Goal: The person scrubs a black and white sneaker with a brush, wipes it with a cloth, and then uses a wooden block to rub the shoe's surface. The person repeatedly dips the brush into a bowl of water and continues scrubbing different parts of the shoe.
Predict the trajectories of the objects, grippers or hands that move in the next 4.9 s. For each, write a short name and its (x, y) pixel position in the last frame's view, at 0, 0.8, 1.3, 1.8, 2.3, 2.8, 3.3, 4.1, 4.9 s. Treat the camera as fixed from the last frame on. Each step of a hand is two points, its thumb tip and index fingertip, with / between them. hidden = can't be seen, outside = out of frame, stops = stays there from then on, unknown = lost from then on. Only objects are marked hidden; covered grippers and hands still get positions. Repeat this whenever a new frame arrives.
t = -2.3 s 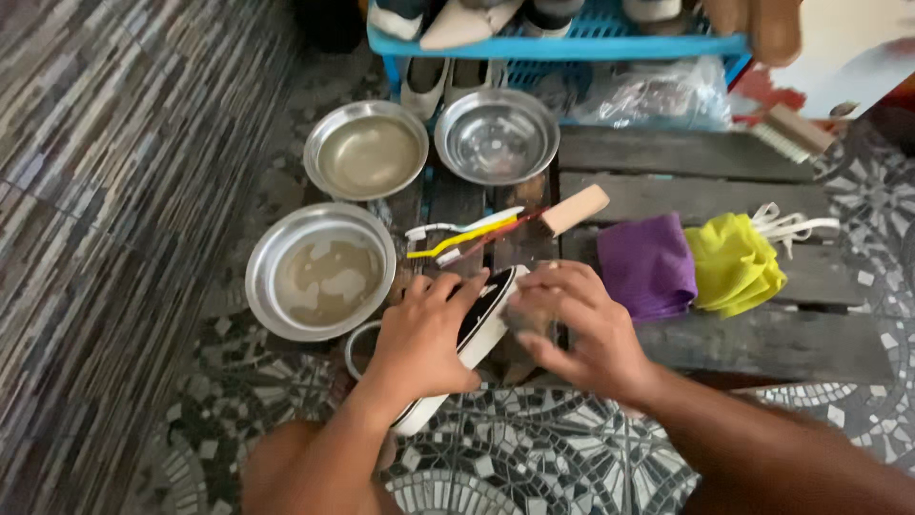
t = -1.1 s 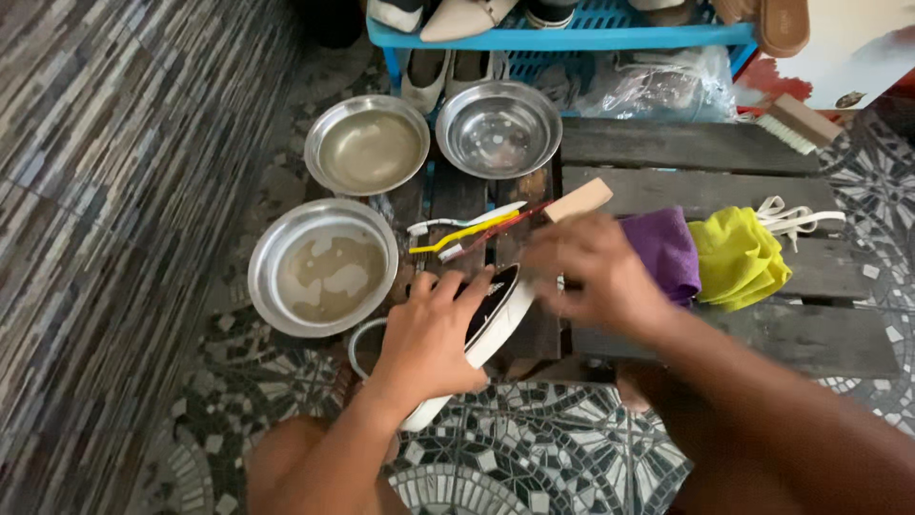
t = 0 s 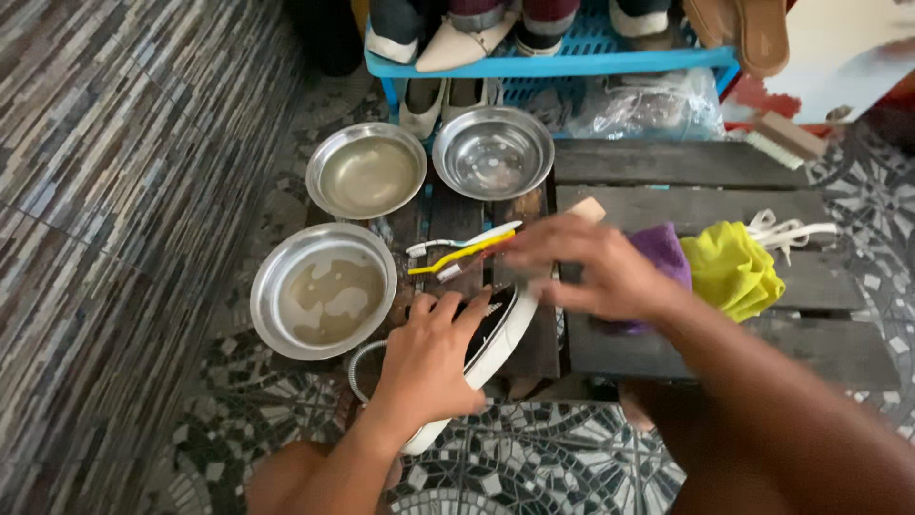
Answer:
wooden brush with black bristles: hidden hidden (534, 315) (556, 292) (550, 279) (545, 268) (541, 259) (551, 255) (551, 253)
purple cloth: (658, 263) (658, 263) (658, 263) (658, 263) (658, 263) (658, 263) (658, 263) (658, 263) (637, 282)
left hand: (473, 388)/(483, 302) (466, 386)/(481, 295) (468, 385)/(483, 293) (471, 389)/(481, 293) (470, 388)/(484, 290) (470, 390)/(482, 294) (471, 385)/(480, 289) (468, 387)/(482, 287) (491, 371)/(483, 282)
right hand: (528, 292)/(509, 269) (541, 281)/(541, 255) (509, 360)/(508, 332) (541, 307)/(556, 292) (529, 306)/(552, 307) (547, 277)/(552, 234) (539, 280)/(542, 250) (553, 265)/(557, 229) (615, 296)/(657, 231)

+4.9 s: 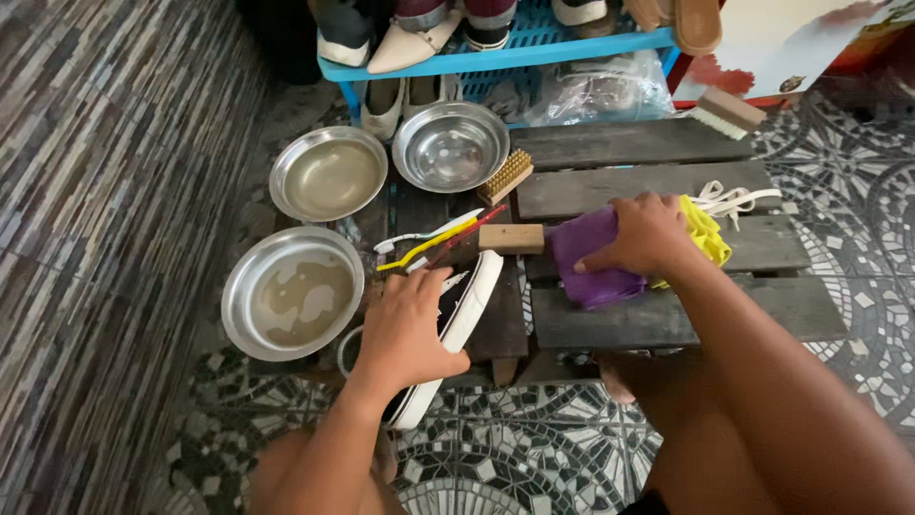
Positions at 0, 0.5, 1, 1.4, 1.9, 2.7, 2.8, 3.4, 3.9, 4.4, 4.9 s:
black and white sneaker: (452, 332) (444, 333) (438, 344) (446, 337) (453, 338) (460, 345) (461, 350) (449, 346) (452, 347) (452, 349) (442, 349)
purple cloth: (595, 259) (436, 324) (423, 325) (433, 325) (458, 338) (454, 344) (461, 326) (502, 293) (488, 300) (500, 270) (506, 268)
left hand: (458, 355)/(447, 272) (455, 363)/(447, 276) (455, 367)/(444, 278) (448, 365)/(446, 278) (452, 370)/(456, 282) (459, 372)/(454, 285) (458, 369)/(453, 284) (433, 375)/(444, 289) (430, 371)/(447, 293) (426, 371)/(449, 295) (426, 378)/(445, 297)
right hand: (578, 275)/(614, 210) (470, 329)/(471, 357) (459, 376)/(446, 353) (493, 332)/(479, 315) (461, 360)/(452, 348) (478, 328)/(476, 319) (492, 300)/(484, 288) (547, 265)/(530, 245) (491, 291)/(490, 268) (526, 257)/(512, 242) (532, 270)/(515, 239)

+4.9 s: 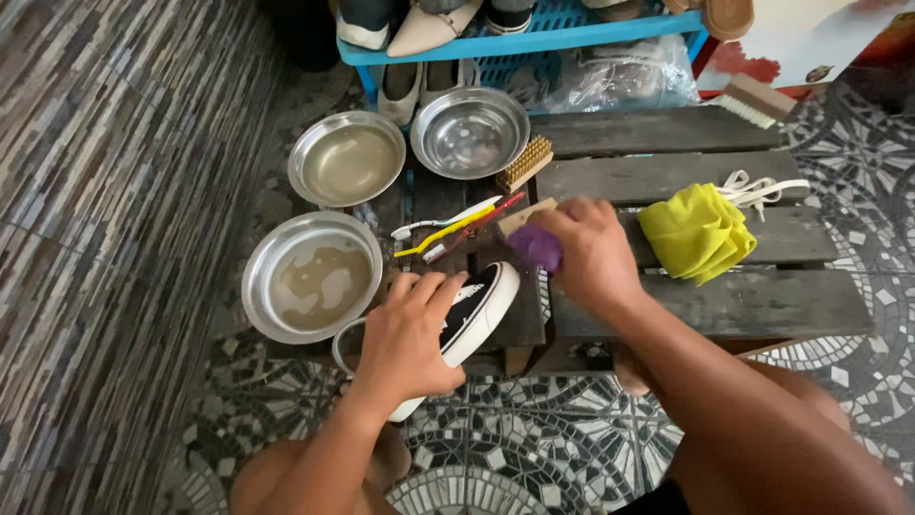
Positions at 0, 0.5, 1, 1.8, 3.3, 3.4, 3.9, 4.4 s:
purple cloth: (536, 248) (542, 259) (538, 266) (531, 273) (529, 303) (561, 268) (552, 267) (543, 283)
right hand: (550, 257)/(534, 226) (537, 257)/(539, 242) (537, 262)/(535, 247) (508, 270)/(515, 256) (518, 288)/(511, 288) (559, 258)/(554, 254) (544, 265)/(535, 258) (533, 288)/(529, 267)

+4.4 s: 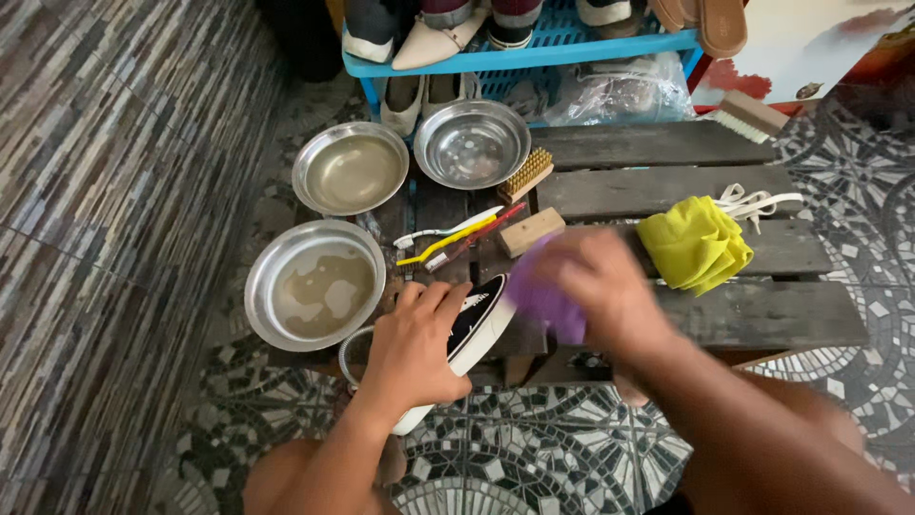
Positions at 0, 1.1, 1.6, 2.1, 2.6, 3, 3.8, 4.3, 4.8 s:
black and white sneaker: (459, 345) (470, 359) (458, 298) (421, 293) (420, 311) (411, 297) (400, 294) (429, 289) (491, 274)
purple cloth: (546, 292) (638, 274) (650, 264) stops
left hand: (454, 372)/(467, 289) (469, 389)/(490, 308) (467, 304)/(464, 265) (429, 365)/(405, 386) (471, 363)/(453, 294) (433, 340)/(418, 276) (395, 333)/(366, 262) (457, 343)/(365, 304) (522, 394)/(448, 295)
right hand: (536, 297)/(533, 276) (610, 248)/(659, 195) (513, 324)/(505, 246) (547, 277)/(511, 219) (539, 241)/(496, 212) (541, 234)/(500, 201) (555, 247)/(508, 208) (475, 420)/(476, 276) (521, 310)/(505, 258)

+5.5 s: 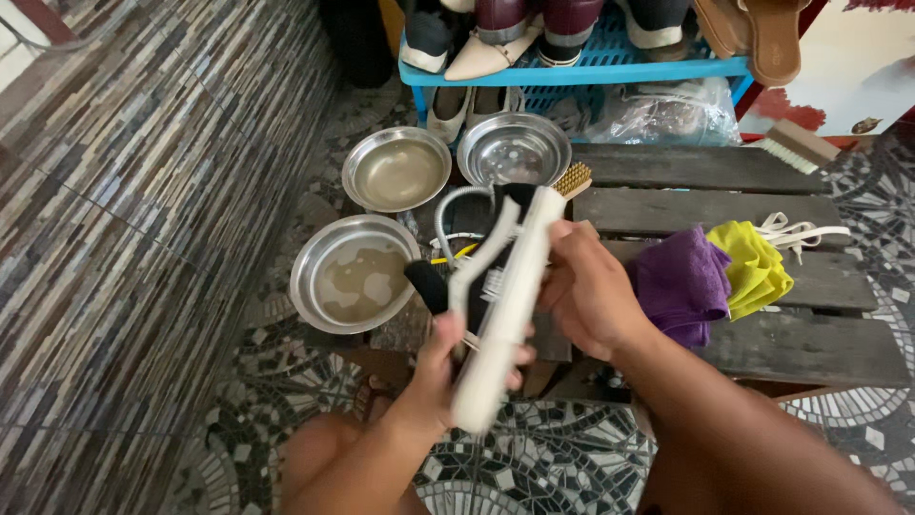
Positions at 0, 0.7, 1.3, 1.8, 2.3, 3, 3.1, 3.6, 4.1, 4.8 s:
black and white sneaker: (497, 298) (476, 275) (370, 276) (276, 283) (206, 296) (229, 275) stops
wooden brush with black bristles: (576, 239) (576, 239) (553, 247) (465, 225) (341, 258) (355, 245) (360, 245) (353, 245) (355, 204) (380, 236)
left hand: (446, 318)/(525, 320) (411, 314)/(464, 257) (299, 295)/(388, 242) (213, 301)/(296, 247) (160, 328)/(224, 243) (171, 294)/(248, 229) (176, 290)/(251, 229) stops
right hand: (558, 226)/(553, 244) (474, 384)/(497, 263) (560, 261)/(549, 226) (463, 250)/(464, 210) (352, 261)/(367, 252) (374, 246)/(381, 244) (378, 251)/(383, 247) (368, 242)/(369, 238) (359, 192)/(363, 197) (385, 231)/(396, 216)

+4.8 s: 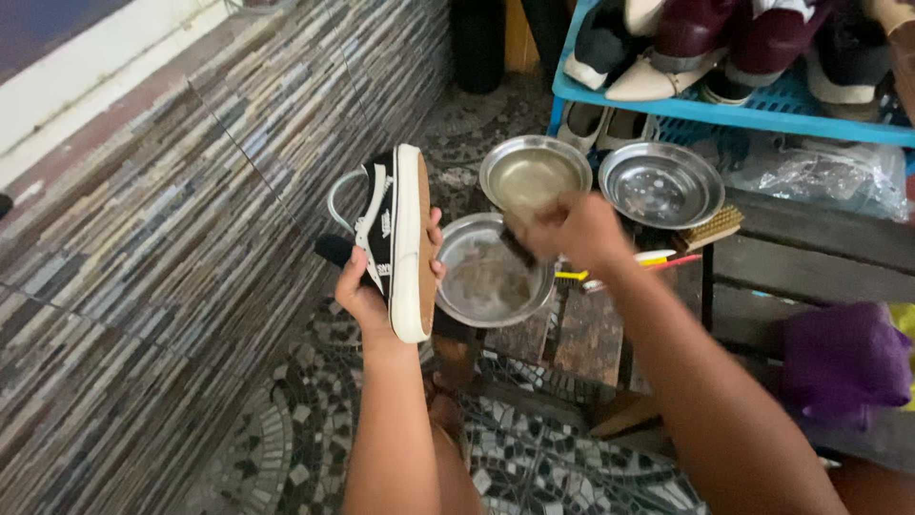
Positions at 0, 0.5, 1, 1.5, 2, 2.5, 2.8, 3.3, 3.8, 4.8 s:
black and white sneaker: (396, 240) (403, 242) (405, 240) (416, 242) (421, 243) (425, 243) (422, 243) (420, 244) (422, 244) (484, 233)
wooden brush with black bristles: (525, 236) (557, 199) (527, 234) (523, 224) (529, 238) (523, 237) (554, 189) (547, 190) (515, 241) (542, 160)
left hand: (355, 246)/(415, 209) (369, 241)/(425, 211) (368, 242)/(427, 212) (383, 241)/(431, 212) (388, 241)/(434, 212) (394, 241)/(439, 216) (391, 239)/(438, 213) (388, 240)/(435, 212) (390, 241)/(436, 209) (464, 235)/(478, 212)
right hand: (529, 232)/(539, 220) (568, 177)/(536, 195) (529, 226)/(533, 230) (531, 242)/(527, 203) (544, 217)/(530, 220) (516, 200)/(520, 228) (567, 146)/(539, 186) (548, 156)/(538, 189) (517, 220)/(535, 241) (547, 175)/(548, 150)

